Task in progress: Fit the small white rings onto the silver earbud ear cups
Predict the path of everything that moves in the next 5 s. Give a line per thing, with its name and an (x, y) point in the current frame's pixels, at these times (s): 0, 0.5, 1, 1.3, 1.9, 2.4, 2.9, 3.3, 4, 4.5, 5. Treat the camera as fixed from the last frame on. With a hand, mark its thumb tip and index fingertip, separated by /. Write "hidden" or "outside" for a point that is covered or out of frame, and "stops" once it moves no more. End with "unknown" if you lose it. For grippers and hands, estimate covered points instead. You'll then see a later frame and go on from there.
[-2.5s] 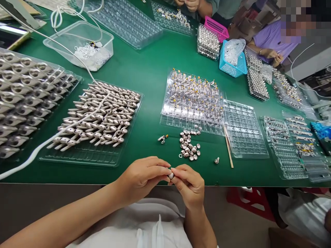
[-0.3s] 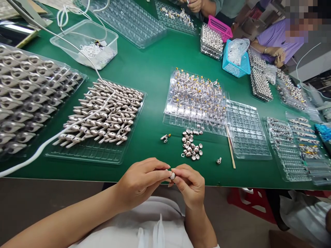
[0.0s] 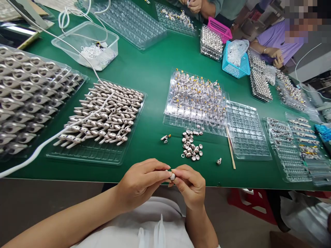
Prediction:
left hand: (165, 176)/(173, 177) (165, 175)/(173, 176) (163, 173)/(172, 175) (165, 175)/(173, 176) (164, 176)/(171, 176) (166, 177)/(172, 178) (162, 177)/(170, 177) (165, 177)/(176, 174) (169, 176)/(180, 172) (164, 175)/(179, 171) (168, 178)/(178, 176)

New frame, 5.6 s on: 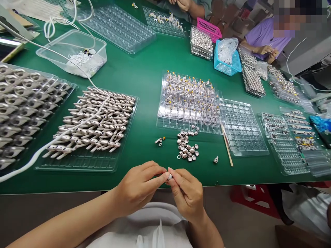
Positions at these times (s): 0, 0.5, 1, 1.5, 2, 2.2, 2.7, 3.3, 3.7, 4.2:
left hand: (160, 179)/(170, 177) (158, 179)/(169, 176) (163, 181)/(173, 175) (163, 179)/(174, 172) (164, 178)/(170, 177) (162, 179)/(170, 179) (162, 180)/(173, 178) (168, 176)/(177, 175) (168, 178)/(176, 176) (166, 179)/(178, 178)

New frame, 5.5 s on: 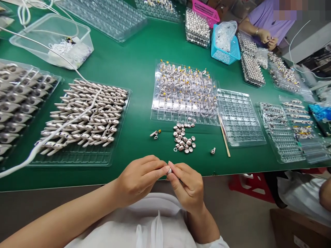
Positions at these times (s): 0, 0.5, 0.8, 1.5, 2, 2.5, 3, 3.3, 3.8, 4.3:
left hand: (160, 174)/(171, 173) (157, 176)/(169, 174) (158, 175)/(168, 173) (157, 173)/(167, 171) (158, 172)/(171, 167) (160, 173)/(172, 165) (161, 173)/(171, 169) (160, 174)/(170, 171) stops
right hand: (171, 176)/(167, 164) (169, 178)/(164, 166) (169, 178)/(163, 166) (169, 176)/(164, 163) (170, 174)/(164, 164) (168, 174)/(164, 162) (170, 176)/(166, 162) (168, 177)/(164, 165) (168, 178)/(163, 167) (167, 177)/(161, 168)

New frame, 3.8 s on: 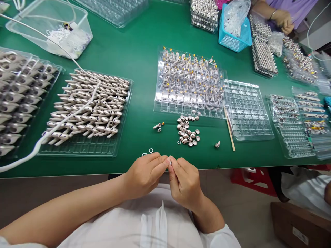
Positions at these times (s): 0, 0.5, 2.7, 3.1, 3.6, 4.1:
silver earbud ear cup with white ring: (171, 163) (169, 163) (173, 161) (168, 161) (169, 155) (168, 154)
left hand: (162, 168)/(175, 163) (161, 167)/(174, 164) (168, 165)/(175, 163) (166, 164)/(173, 160) (169, 160)/(172, 153) (166, 153)/(170, 150)
right hand: (172, 169)/(167, 159) (171, 169)/(165, 160) (169, 167)/(168, 158) (171, 164)/(168, 157) (171, 159)/(169, 151) (171, 160)/(169, 150)

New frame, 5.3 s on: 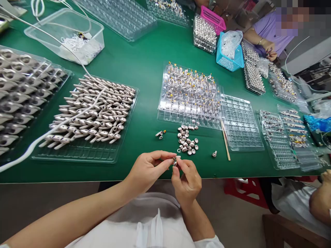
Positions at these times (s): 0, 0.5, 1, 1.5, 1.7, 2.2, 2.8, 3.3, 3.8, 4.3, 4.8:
silver earbud ear cup with white ring: (175, 163) (181, 160) (182, 159) (179, 162) (179, 162) (178, 163) (180, 160) (178, 156) (178, 160) (177, 164) (175, 162)
left hand: (175, 161)/(177, 158) (179, 159)/(180, 156) (179, 159)/(181, 156) (178, 159)/(181, 155) (178, 161)/(181, 157) (178, 159)/(180, 157) (178, 159)/(179, 156) (176, 158)/(178, 154) (174, 163)/(178, 159) (172, 168)/(178, 163) (173, 166)/(177, 162)
right hand: (176, 168)/(177, 159) (182, 165)/(183, 157) (183, 165)/(182, 158) (180, 167)/(182, 161) (181, 167)/(181, 160) (180, 168)/(181, 162) (181, 167)/(182, 159) (179, 164)/(179, 155) (182, 162)/(178, 157) (179, 164)/(177, 163) (177, 162)/(174, 160)

